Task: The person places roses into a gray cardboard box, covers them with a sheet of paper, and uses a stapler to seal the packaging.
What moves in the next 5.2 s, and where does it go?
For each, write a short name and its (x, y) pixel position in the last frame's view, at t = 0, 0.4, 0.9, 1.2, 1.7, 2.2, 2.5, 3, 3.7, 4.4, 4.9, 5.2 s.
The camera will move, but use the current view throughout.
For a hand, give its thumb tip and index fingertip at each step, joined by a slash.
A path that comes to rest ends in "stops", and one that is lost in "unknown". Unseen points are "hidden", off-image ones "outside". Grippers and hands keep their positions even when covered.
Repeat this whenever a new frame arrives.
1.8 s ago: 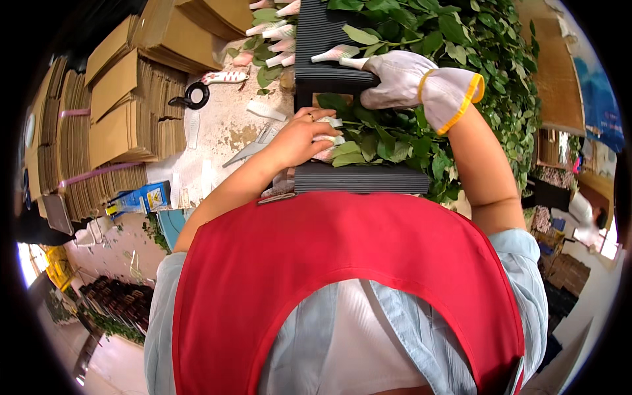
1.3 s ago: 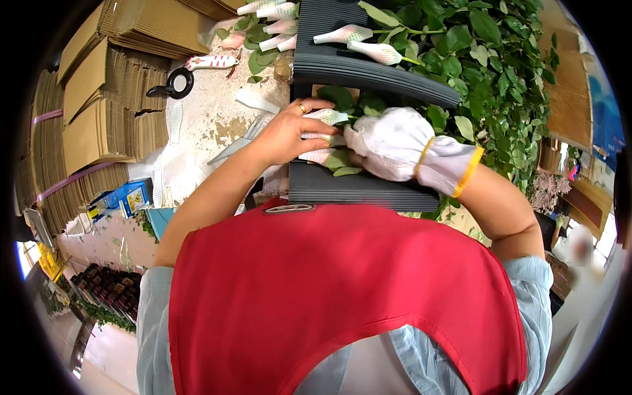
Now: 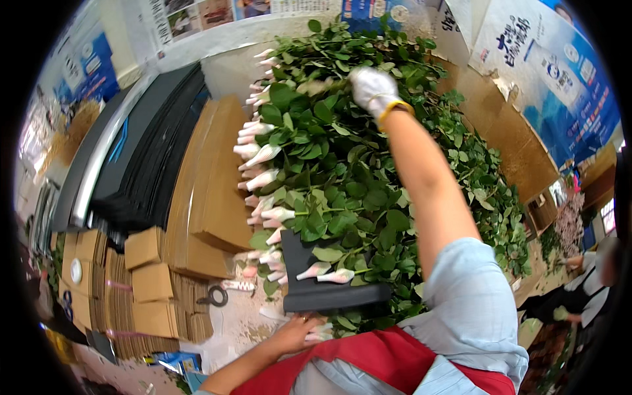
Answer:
pink rose with leafy stem: (321, 87) (345, 271) (341, 299) (326, 304) (326, 304) (326, 304) (326, 304) (326, 304) (326, 304) (326, 304) hidden hidden
pink rose with leafy stem: (344, 276) (344, 276) (344, 276) (344, 276) (358, 247) (340, 306) (358, 316) (334, 334) (334, 334) (334, 334) (334, 334) (363, 323)
bunch of white mesh bud sleeves: hidden hidden hidden hidden hidden hidden hidden (319, 315) (316, 337) (254, 363) hidden hidden
left hand: (318, 341)/(324, 319) (325, 331)/(325, 303) (324, 331)/(322, 314) (319, 328)/(322, 314) (318, 318)/(319, 294) (326, 319)/(329, 297) (328, 319)/(329, 296) (317, 308)/(309, 306) (323, 345)/(313, 339) (283, 345)/(277, 335) (317, 333)/(322, 313) (324, 326)/(324, 302)
right hand: (362, 81)/(363, 84) (486, 248)/(474, 231) (433, 292)/(423, 286) (430, 300)/(422, 282) (437, 237)/(429, 227) (385, 317)/(373, 300) (362, 328)/(358, 316) (348, 339)/(327, 323) (339, 337)/(323, 327) (348, 331)/(333, 320) (348, 332)/(331, 320) (380, 318)/(379, 311)

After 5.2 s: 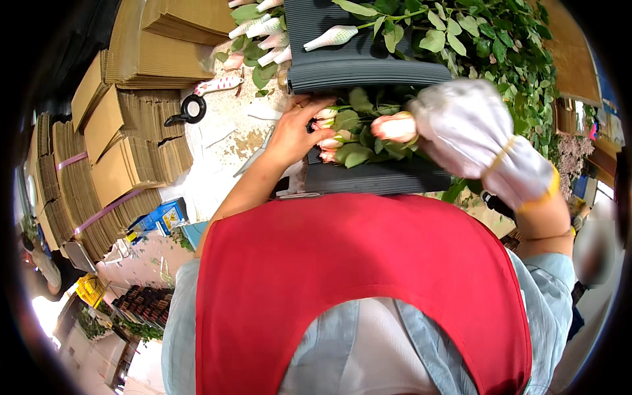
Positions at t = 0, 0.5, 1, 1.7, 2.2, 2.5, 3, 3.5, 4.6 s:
dark gray corrugated paper sheet: (326, 20) (326, 20) (326, 20) (372, 25) (409, 115) (391, 186) (365, 136) (355, 134) (388, 136)
small brown cardboard piece: hidden hidden hidden hidden hidden hidden hidden (107, 198) (340, 122)
pink rose with leafy stem: (400, 127) (331, 97) (334, 92) (334, 92) hidden hidden hidden hidden hidden
pink rose with leafy stem: (341, 35) (341, 35) (341, 35) outside outside (349, 43) hidden hidden hidden
left hand: (332, 133)/(333, 100) (333, 135)/(336, 109) (321, 133)/(325, 102) (334, 143)/(332, 109) (329, 145)/(321, 119) (313, 127)/(307, 113) (312, 163)/(320, 150) (329, 171)/(330, 153) (311, 156)/(313, 156)
right hand: (419, 127)/(417, 116) (369, 104)/(348, 82) (404, 118)/(383, 101) unknown

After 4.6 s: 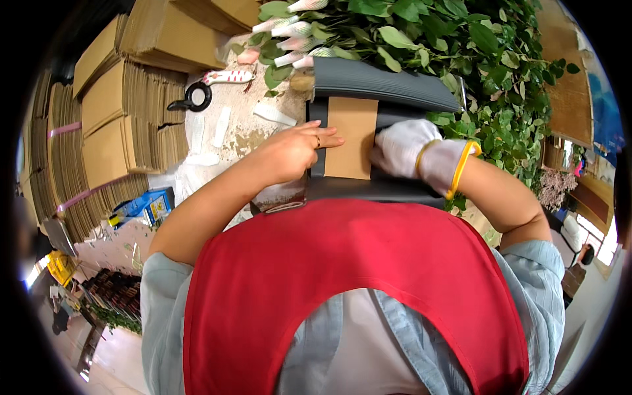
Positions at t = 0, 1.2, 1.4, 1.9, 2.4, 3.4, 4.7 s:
small brown cardboard piece: (351, 137) (354, 122) stops
pink rose with leafy stem: hidden outside (350, 154) (328, 164) stops
pink rose with leafy stem: hidden hidden hidden outside (349, 157) stops
left hand: (312, 164)/(314, 165) (335, 155)/(338, 150) (327, 128)/(339, 131) (314, 174)/(325, 158) (316, 178)/(328, 167) (317, 181)/(334, 151) (316, 182)/(327, 160)
right hand: (375, 156)/(385, 154) (554, 94)/(557, 80) (473, 127)/(473, 114) (555, 106)/(556, 85) (480, 138)/(483, 133) outside outside/(487, 8)

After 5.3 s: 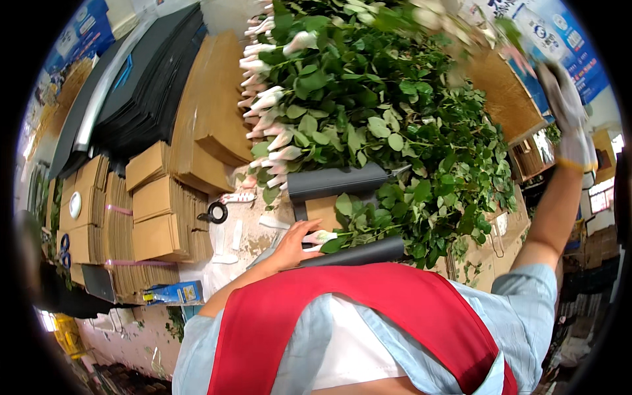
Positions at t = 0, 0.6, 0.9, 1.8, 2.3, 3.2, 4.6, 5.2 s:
pink rose with leafy stem: (395, 20) (324, 223) (325, 224) (325, 223) (325, 223) (325, 223) hidden hidden
pink rose with leafy stem: hidden hidden hidden hidden hidden (424, 101) (331, 209) (506, 119)
left hand: (321, 255)/(320, 226) (320, 259)/(321, 235) (318, 261)/(318, 241) (317, 249)/(316, 224) (313, 238)/(318, 226) (316, 228)/(317, 202) (323, 226)/(319, 201) (328, 250)/(333, 226)
right hand: (540, 69)/(536, 66) (347, 225)/(339, 216) (356, 228)/(339, 211) (411, 202)/(405, 196) (407, 120)/(405, 114) (552, 104)/(544, 86) (343, 212)/(340, 201) (480, 121)/(468, 100)

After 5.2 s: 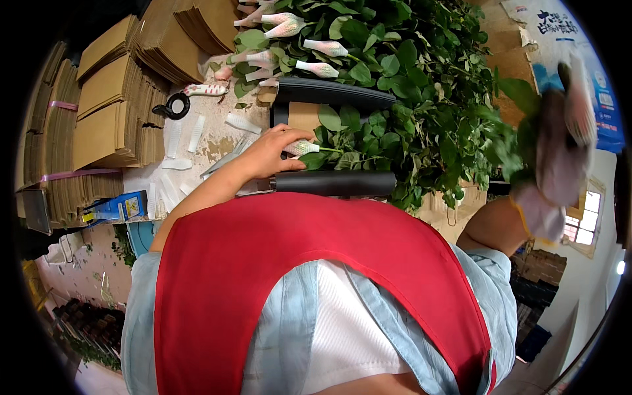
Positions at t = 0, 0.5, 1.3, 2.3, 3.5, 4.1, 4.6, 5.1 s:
pink rose with leafy stem: (563, 109) (306, 133) hidden hidden hidden hidden hidden hidden
pink rose with leafy stem: (324, 70) (324, 70) (324, 70) (348, 111) (306, 118) (300, 114) stops
pink rose with leafy stem: (334, 48) (334, 48) (334, 48) (358, 52) hidden hidden hidden hidden
bunch of white mesh bud sleeves: hidden hidden hidden hidden (295, 139) (294, 138) (264, 132) (207, 157)
left hand: (299, 167)/(311, 140) (293, 171)/(305, 146) (289, 160)/(302, 129) (292, 161)/(294, 136) (295, 154)/(309, 126) (288, 122)/(276, 121) (243, 106)/(243, 112) (212, 159)/(211, 152)
right hand: (542, 94)/(532, 70) (316, 138)/(310, 125) (390, 140)/(386, 129) (411, 129)/(404, 120) (323, 125)/(323, 115) (323, 164)/(305, 123) (324, 160)/(300, 117) (327, 155)/(298, 115)

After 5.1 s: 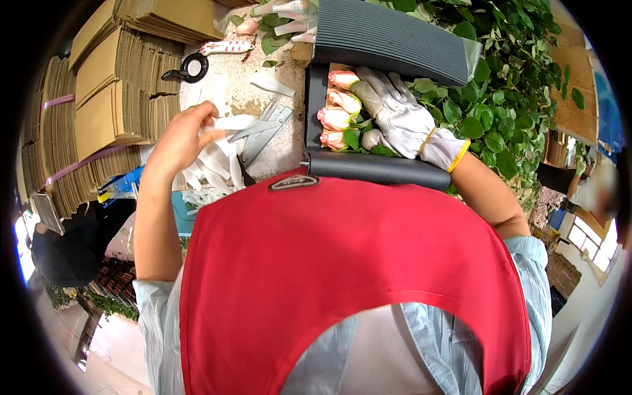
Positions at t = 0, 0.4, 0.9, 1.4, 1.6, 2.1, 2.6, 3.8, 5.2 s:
pink rose with leafy stem: hidden hidden hidden hidden hidden (536, 87) (373, 99) (360, 103) hidden
bunch of white mesh bud sleeves: (229, 126) (210, 134) hidden hidden hidden hidden hidden hidden hidden
left hand: (236, 127)/(236, 118) (334, 154)/(343, 121) (335, 148)/(348, 124) (329, 136)/(344, 116) (323, 124)/(334, 107) (327, 108)/(341, 81) (335, 112)/(346, 85) (335, 112)/(352, 89) (337, 61)/(335, 60)
right hand: (374, 129)/(343, 80) (395, 122)/(394, 107) (365, 121)/(363, 108) (357, 98)/(362, 92) (366, 116)/(362, 100) (546, 111)/(554, 104) (403, 117)/(402, 93) (379, 91)/(374, 72) (186, 69)/(150, 54)

